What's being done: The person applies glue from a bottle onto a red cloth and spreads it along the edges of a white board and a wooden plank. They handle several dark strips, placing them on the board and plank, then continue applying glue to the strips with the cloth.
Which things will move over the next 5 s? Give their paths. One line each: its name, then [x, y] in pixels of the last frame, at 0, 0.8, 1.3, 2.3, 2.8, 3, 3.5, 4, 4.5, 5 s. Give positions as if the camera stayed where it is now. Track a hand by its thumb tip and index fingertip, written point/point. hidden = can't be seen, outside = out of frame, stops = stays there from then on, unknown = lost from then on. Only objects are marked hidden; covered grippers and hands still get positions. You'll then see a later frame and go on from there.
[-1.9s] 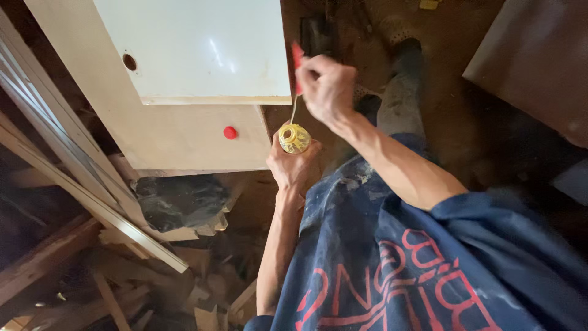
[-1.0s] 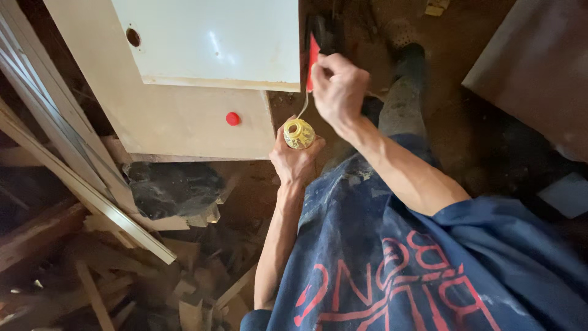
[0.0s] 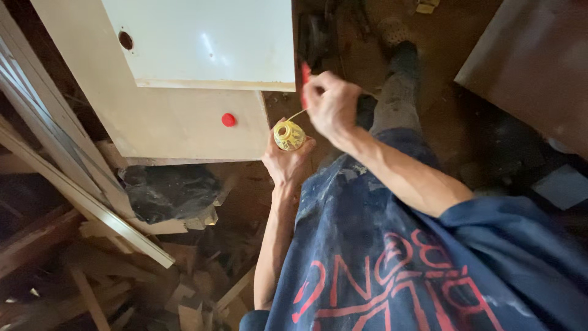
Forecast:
yellow glue bottle with red label: [289, 137] [290, 135] [295, 89] outside [249, 56] [255, 106] [269, 141] [286, 144] [302, 150] [294, 137]
red glue spreader cloth: [305, 83] [296, 78] [330, 42] outside outside [322, 44] [304, 80] [306, 86] [319, 57] outside
left hand: [313, 137]/[283, 117] [309, 139]/[283, 119] [284, 102]/[273, 70] [325, 15]/outside [254, 63]/[223, 40] [287, 102]/[240, 85] [294, 140]/[261, 120] [303, 148]/[276, 124] [314, 157]/[290, 135] [310, 142]/[286, 117]
right hand: [308, 82]/[306, 91] [298, 68]/[297, 73] [344, 38]/[343, 18] outside outside [334, 38]/[335, 31] [306, 83]/[310, 78] [315, 76]/[317, 76] [327, 47]/[329, 41] outside

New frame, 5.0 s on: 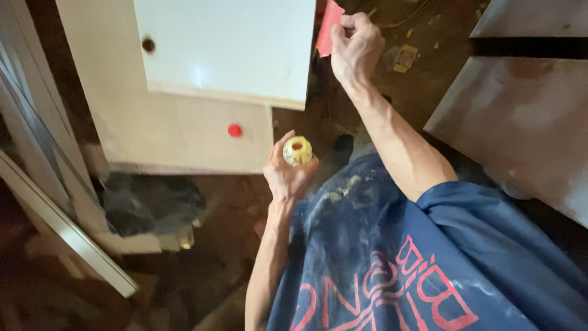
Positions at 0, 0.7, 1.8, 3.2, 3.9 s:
yellow glue bottle with red label: [297, 152] [317, 40] outside outside [182, 153]
red glue spreader cloth: [329, 28] outside outside outside [232, 116]
left hand: [311, 158]/[291, 133] [344, 52]/[309, 29] outside outside [193, 136]/[169, 151]
right hand: [337, 26]/[336, 24] outside outside outside [236, 99]/[236, 95]

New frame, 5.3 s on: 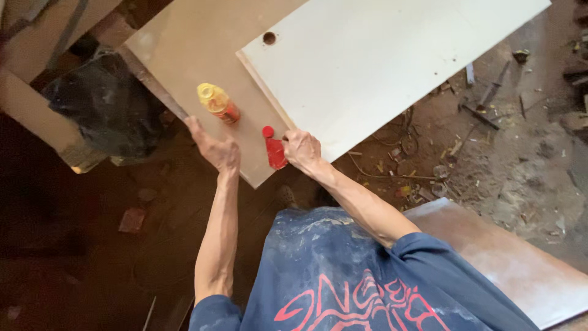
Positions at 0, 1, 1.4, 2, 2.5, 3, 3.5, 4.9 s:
white cabinet door board: [377, 51] [377, 51] [377, 51] [365, 59] [373, 55] outside outside outside
left hand: [225, 125]/[190, 116] [384, 129]/[378, 128] [385, 119]/[384, 116] [386, 120]/[380, 122] [400, 119]/[388, 122] [436, 7]/[421, 3] outside outside
right hand: [287, 140]/[287, 142] outside/[508, 6] outside outside outside outside outside outside

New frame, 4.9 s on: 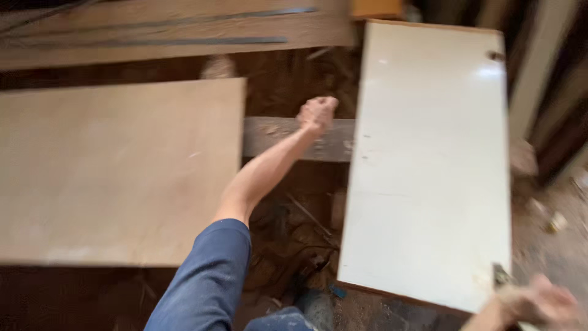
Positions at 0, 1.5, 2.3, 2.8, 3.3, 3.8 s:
long dark edge strip: hidden [183, 42] [138, 155] [92, 175] [68, 136] outside
left hand: [332, 101]/[331, 108] [187, 138]/[181, 128] [120, 157]/[129, 149] [58, 187]/[72, 177] outside outside
right hand: [531, 275]/[536, 279] [242, 41]/[239, 37] [265, 247]/[269, 218] [163, 235]/[165, 213] [228, 224]/[229, 205] [126, 254]/[133, 222]

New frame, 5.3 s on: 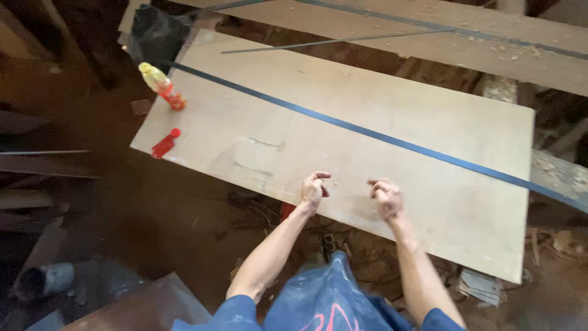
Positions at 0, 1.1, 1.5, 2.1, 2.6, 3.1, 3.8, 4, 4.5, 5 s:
short narrow dark edge strip: hidden outside outside outside [288, 4] outside [297, 2] [292, 1] [321, 57] [338, 156]
short wide grey edge strip: hidden hidden outside outside outside outside outside outside [318, 43] [335, 156]
left hand: [321, 184]/[329, 176] [303, 102]/[302, 96] [299, 79]/[293, 70] [299, 80]/[291, 67] [299, 78]/[292, 67] [301, 80]/[294, 72] [296, 78]/[291, 70] [295, 77]/[291, 69] [290, 75]/[287, 73] [305, 134]/[310, 130]
right hand: [380, 194]/[373, 198] [345, 105]/[344, 114] [321, 27]/[318, 17] [313, 3]/outside [321, 11]/outside [342, 18]/[333, 3] [326, 13]/[329, 7] [327, 6]/[329, 6] [335, 78]/[342, 80] [379, 197]/[383, 188]

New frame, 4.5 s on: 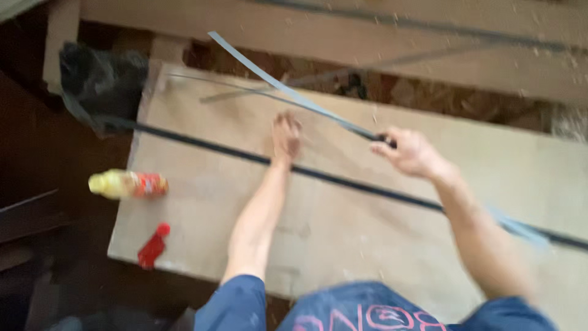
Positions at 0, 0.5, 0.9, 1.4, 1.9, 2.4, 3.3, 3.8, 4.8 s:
long dark edge strip: [354, 186] [354, 186] [354, 186] [354, 186] [354, 186] [354, 186] [407, 187] [397, 203] [517, 247]
short narrow dark edge strip: [354, 129] [380, 247] [417, 298] [404, 273] [381, 256] stops
short wide grey edge strip: [358, 131] [396, 284] [421, 305] [410, 318] [427, 314] [405, 286] [421, 301] stops
left hand: [296, 119]/[290, 112] [331, 210]/[335, 200] [342, 246]/[344, 245] [341, 264]/[339, 264] [339, 259]/[331, 260] [332, 270]/[332, 280] [402, 220]/[401, 229] [389, 196]/[378, 196] [438, 193]/[431, 185]
right hand: [372, 148]/[377, 141] [443, 307]/[444, 288] [466, 326]/[466, 307] [457, 283]/[444, 272] [435, 300]/[429, 297] outside [450, 203]/[451, 192] [445, 221]/[449, 210] outside

